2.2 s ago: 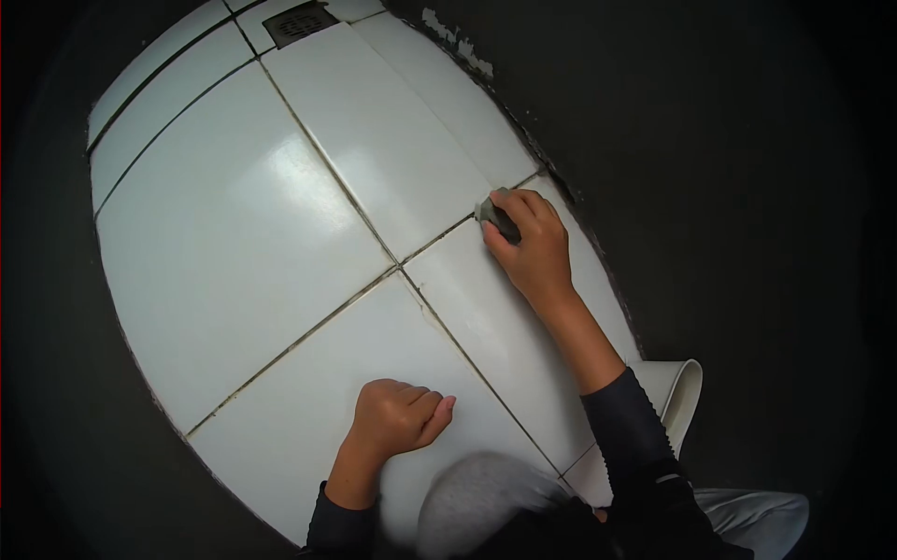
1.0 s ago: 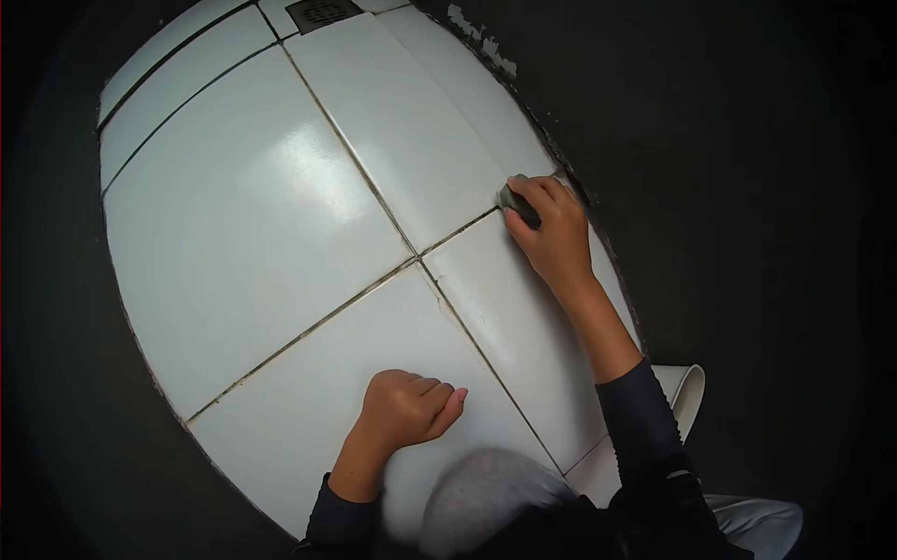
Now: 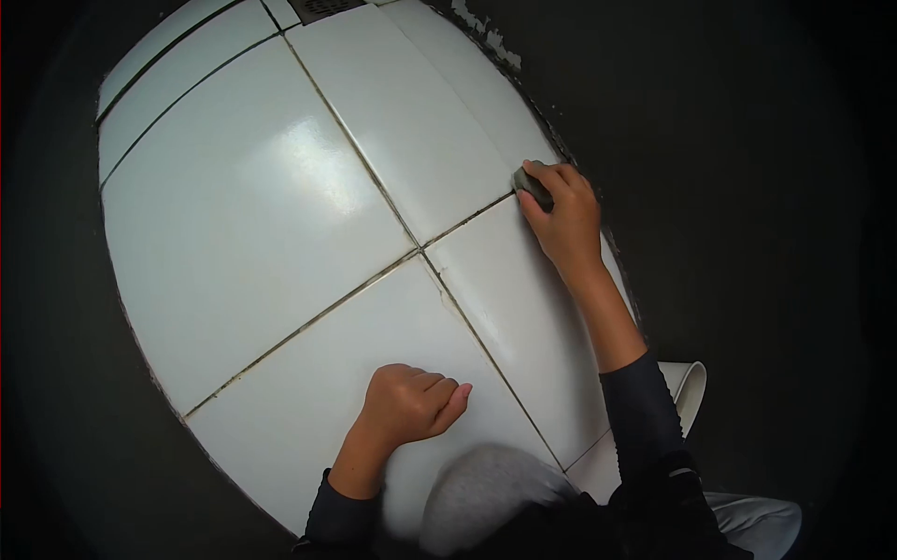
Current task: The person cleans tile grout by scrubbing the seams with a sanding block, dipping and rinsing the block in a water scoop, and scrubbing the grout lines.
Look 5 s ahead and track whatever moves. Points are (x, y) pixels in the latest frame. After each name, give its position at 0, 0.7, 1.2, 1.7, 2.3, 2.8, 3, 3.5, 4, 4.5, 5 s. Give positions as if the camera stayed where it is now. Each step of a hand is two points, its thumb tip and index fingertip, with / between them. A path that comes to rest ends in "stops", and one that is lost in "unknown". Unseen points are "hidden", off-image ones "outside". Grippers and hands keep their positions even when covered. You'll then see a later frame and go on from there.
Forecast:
gray sanding block: (533, 188) (511, 201) (455, 230) (482, 218) (439, 238) (500, 204) (444, 234) (483, 212) (526, 189) (508, 199) (542, 181)
right hand: (517, 199)/(517, 170) (492, 215)/(495, 186) (459, 238)/(459, 206) (471, 231)/(472, 200) (441, 254)/(433, 222) (482, 222)/(478, 192) (450, 248)/(440, 216) (485, 226)/(478, 194) (511, 202)/(514, 173) (510, 206)/(509, 176) (536, 190)/(537, 161)

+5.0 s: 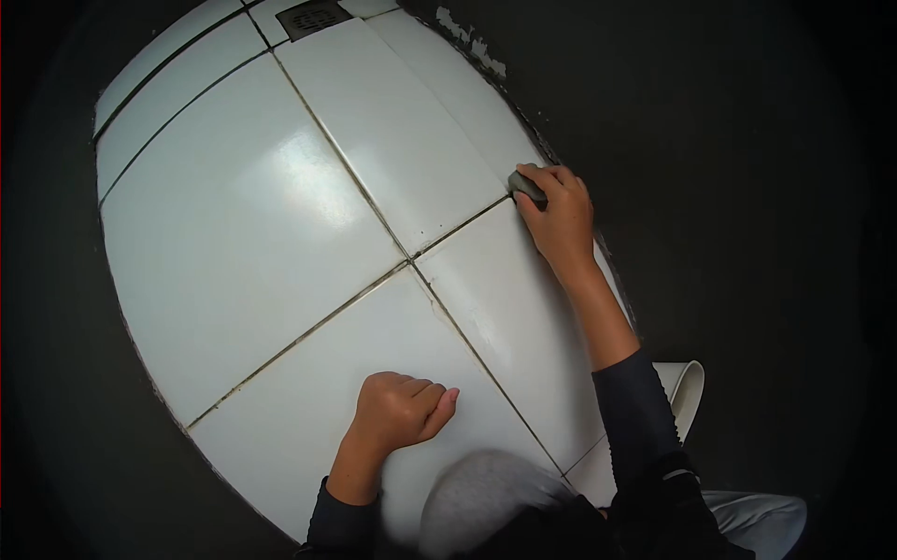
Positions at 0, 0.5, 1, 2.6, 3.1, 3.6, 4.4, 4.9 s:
gray sanding block: (528, 188) (487, 204) (507, 190) (508, 201) (471, 222) (416, 260) (573, 198) (722, 399)
left hand: (450, 388)/(425, 410) (449, 390)/(432, 408) (447, 388)/(429, 407) (450, 385)/(421, 411) (454, 386)/(424, 412) (451, 385)/(423, 411) (425, 368)/(405, 401) (404, 342)/(388, 374)
right hand: (523, 197)/(523, 168) (487, 217)/(479, 185) (496, 207)/(492, 177) (495, 213)/(497, 184) (463, 239)/(458, 207) (423, 268)/(414, 235) (564, 202)/(566, 181) (731, 390)/(729, 364)

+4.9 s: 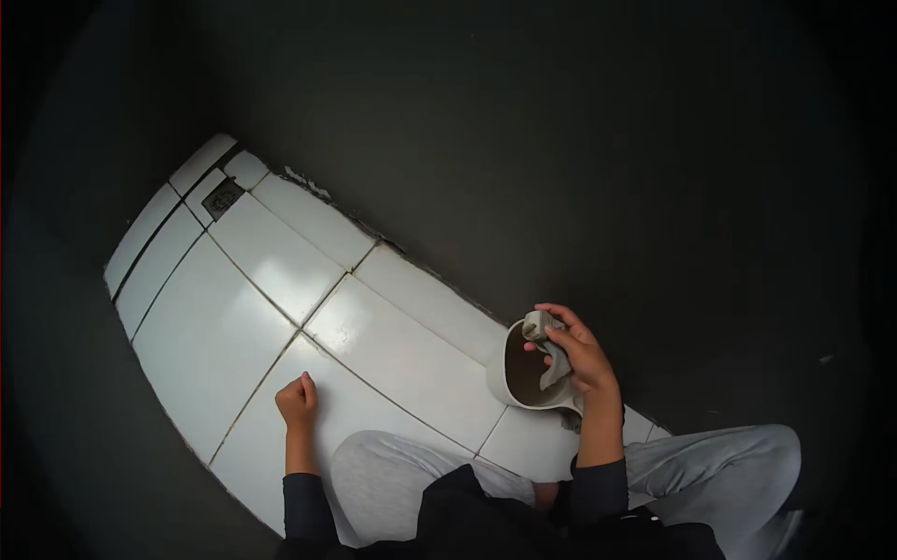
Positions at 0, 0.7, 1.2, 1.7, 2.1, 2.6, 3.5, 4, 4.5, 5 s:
gray sanding block: (544, 337) (533, 370) (559, 345) (549, 352) (557, 354) (559, 330) (279, 349) (287, 340) (277, 353) (287, 339)
left hand: (304, 372)/(305, 395) (466, 361)/(445, 386) (315, 427)/(313, 415) (300, 445)/(296, 433) (301, 444)/(296, 433) (290, 418)/(289, 417) (295, 389)/(291, 413) (297, 390)/(285, 411) (292, 400)/(275, 416) unknown
right hand: (546, 326)/(535, 307) (533, 376)/(530, 352) (560, 347)/(551, 322) (573, 325)/(543, 337) (589, 331)/(548, 347) (575, 315)/(548, 313) (282, 359)/(272, 338) (291, 349)/(278, 332) (285, 362)/(267, 347) (291, 350)/(278, 332)

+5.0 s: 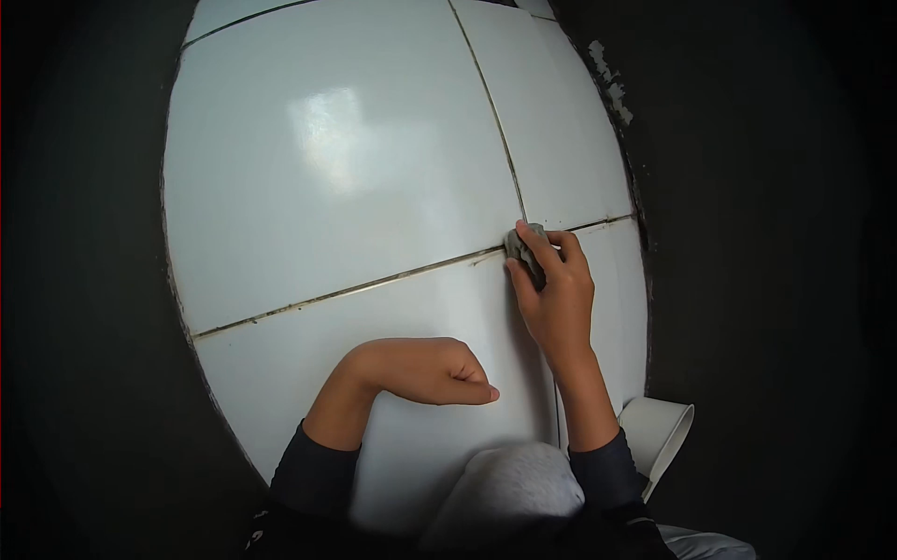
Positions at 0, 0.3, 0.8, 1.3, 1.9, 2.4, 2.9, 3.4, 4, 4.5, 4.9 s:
gray sanding block: (526, 249) (522, 248) (510, 250) (498, 253) (486, 259) (545, 264) (491, 261) (533, 245) (484, 257) (534, 246) (526, 249)
right hand: (512, 265)/(518, 228) (511, 263)/(515, 227) (500, 268)/(501, 232) (507, 266)/(511, 230) (485, 272)/(491, 238) (531, 262)/(543, 236) (494, 268)/(504, 238) (513, 251)/(527, 228) (479, 267)/(492, 239) (511, 253)/(527, 230) (507, 254)/(522, 229)

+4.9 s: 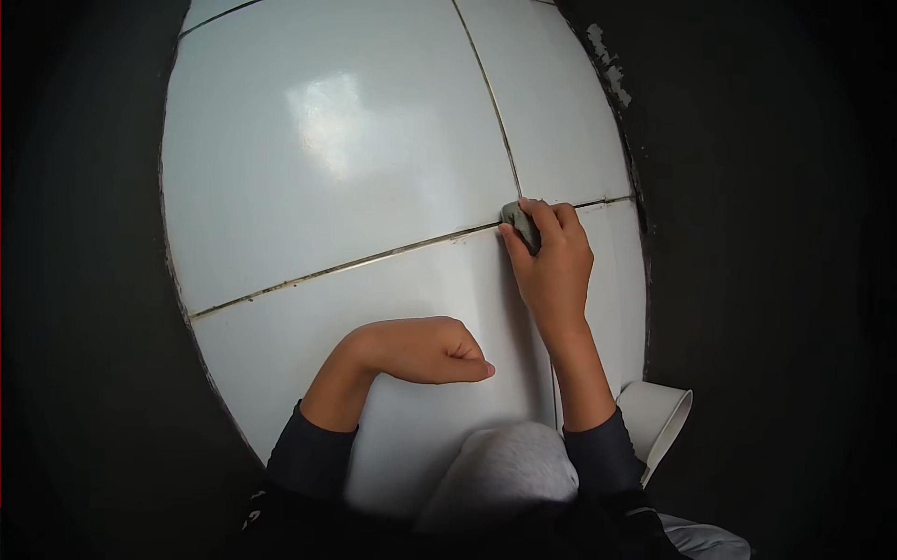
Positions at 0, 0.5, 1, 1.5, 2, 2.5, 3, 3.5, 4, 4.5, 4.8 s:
gray sanding block: (521, 225) (483, 231) (518, 226) (475, 234) (470, 233) (421, 244) (472, 233) (518, 222) (532, 219) (553, 216) (568, 214)
right hand: (502, 231)/(518, 205) (477, 243)/(491, 214) (492, 234)/(509, 211) (460, 246)/(474, 225) (472, 243)/(483, 215) (420, 262)/(430, 231) (464, 247)/(479, 221) (492, 233)/(507, 210) (510, 227)/(526, 207) (539, 225)/(549, 202) (552, 219)/(565, 197)

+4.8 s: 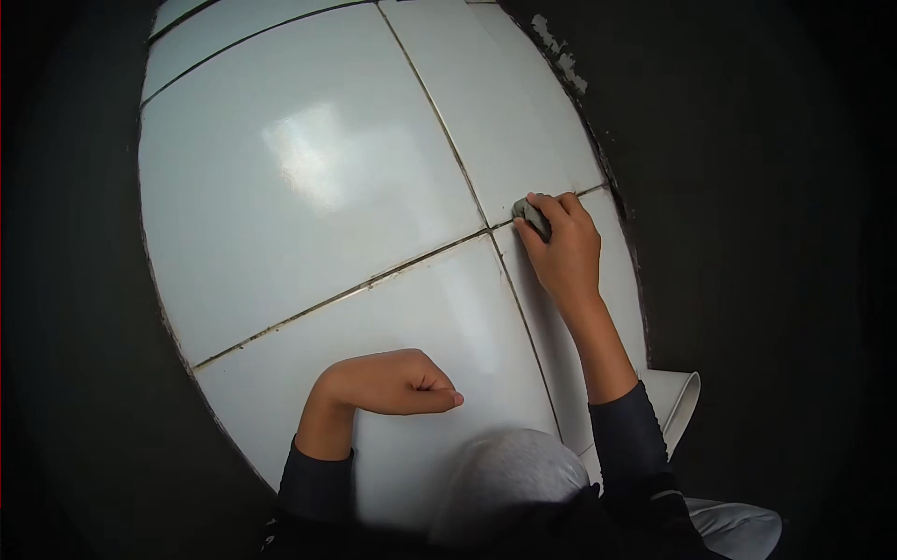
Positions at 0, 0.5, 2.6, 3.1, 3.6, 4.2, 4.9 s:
gray sanding block: (531, 218) (507, 224) (523, 224) (505, 226) (522, 218) (527, 205) (526, 207)
right hand: (515, 226)/(525, 201) (504, 237)/(506, 209) (513, 224)/(517, 203) (500, 227)/(503, 205) (509, 224)/(510, 203) (529, 220)/(509, 210) (532, 222)/(509, 216)

